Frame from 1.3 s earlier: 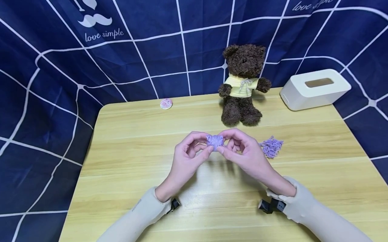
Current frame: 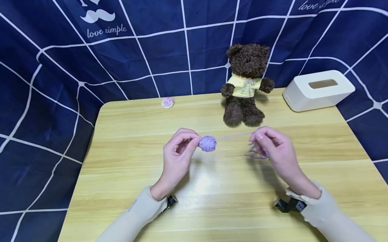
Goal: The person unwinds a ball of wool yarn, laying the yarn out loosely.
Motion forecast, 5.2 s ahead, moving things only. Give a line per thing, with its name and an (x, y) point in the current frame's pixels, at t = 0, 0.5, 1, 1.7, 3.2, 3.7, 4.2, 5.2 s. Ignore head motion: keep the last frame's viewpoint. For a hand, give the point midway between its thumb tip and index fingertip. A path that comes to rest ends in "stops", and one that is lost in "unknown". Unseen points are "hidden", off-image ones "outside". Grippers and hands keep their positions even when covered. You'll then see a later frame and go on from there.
purple yarn ball: (208, 144) (205, 144) (206, 145) (209, 146) (199, 141) (197, 142) (202, 142) (206, 144)
left hand: (205, 140) (202, 141) (204, 141) (208, 142) (196, 138) (194, 138) (199, 138) (203, 139)
right hand: (261, 138) (304, 134) (292, 138) (228, 150) (339, 125) (345, 120) (301, 126) (230, 146)

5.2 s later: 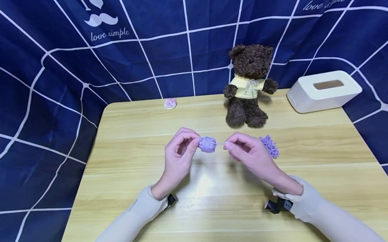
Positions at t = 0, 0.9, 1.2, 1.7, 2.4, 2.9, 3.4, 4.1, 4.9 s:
purple yarn ball: (207, 145) (203, 143) (202, 143) (200, 143) (197, 138) (197, 139) (202, 142) (206, 143) (201, 142)
left hand: (205, 140) (200, 140) (199, 140) (197, 139) (194, 135) (194, 136) (199, 139) (202, 139) (197, 140)
right hand: (232, 148) (287, 130) (302, 128) (322, 121) (338, 120) (329, 125) (285, 141) (224, 146) (279, 132)

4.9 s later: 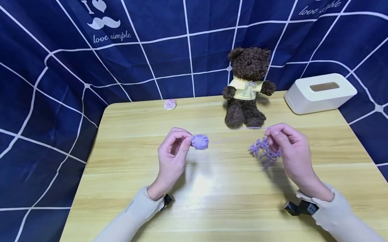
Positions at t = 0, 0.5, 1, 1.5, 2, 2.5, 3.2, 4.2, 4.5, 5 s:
purple yarn ball: (200, 142) (197, 142) (196, 137) (193, 139) (196, 140) (201, 142) (203, 141) (198, 141) (198, 141) (194, 143)
left hand: (197, 139) (194, 139) (192, 137) (189, 136) (193, 137) (197, 139) (199, 139) (195, 139) (194, 139) (191, 140)
right hand: (276, 132) (319, 116) (342, 114) (363, 115) (311, 124) (287, 126) (229, 138) (276, 133) (301, 128) (341, 123)

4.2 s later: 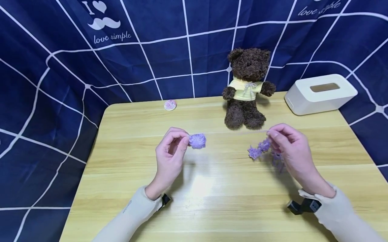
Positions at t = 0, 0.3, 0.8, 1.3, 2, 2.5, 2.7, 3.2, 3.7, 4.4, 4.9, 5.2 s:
right hand: (276, 133) (301, 128) (341, 124) (352, 122) (278, 139) (239, 138) (230, 148) (270, 138) (302, 134) (341, 129) (361, 128) (363, 126)

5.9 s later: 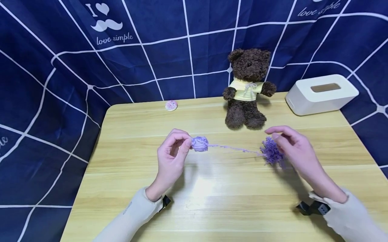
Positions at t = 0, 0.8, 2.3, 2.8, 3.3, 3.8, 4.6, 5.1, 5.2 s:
purple yarn ball: (199, 144) (203, 142) (199, 136) (207, 137) (211, 139) (211, 141) (212, 142) (207, 142) (207, 141)
left hand: (196, 141) (199, 142) (194, 142) (203, 142) (207, 146) (210, 148) (212, 151) (205, 149) (205, 148)
right hand: (276, 134) (250, 138) (255, 129) (233, 135) (222, 139) (222, 142) (222, 143) (232, 142) (238, 138)

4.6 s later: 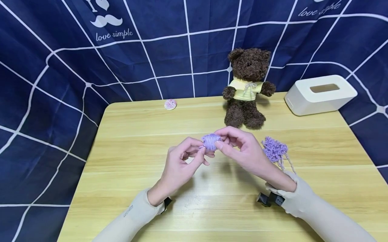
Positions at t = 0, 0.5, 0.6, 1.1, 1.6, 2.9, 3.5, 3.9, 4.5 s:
purple yarn ball: (211, 142) (206, 141) (206, 140) (200, 137) (191, 135) (196, 136) (196, 138) (198, 136) (192, 136)
left hand: (211, 150) (204, 149) (204, 147) (198, 144) (189, 142) (194, 143) (194, 145) (196, 145) (191, 143)
right hand: (221, 142) (231, 141) (237, 138) (273, 124) (305, 117) (240, 132) (227, 138) (254, 118) (304, 102)

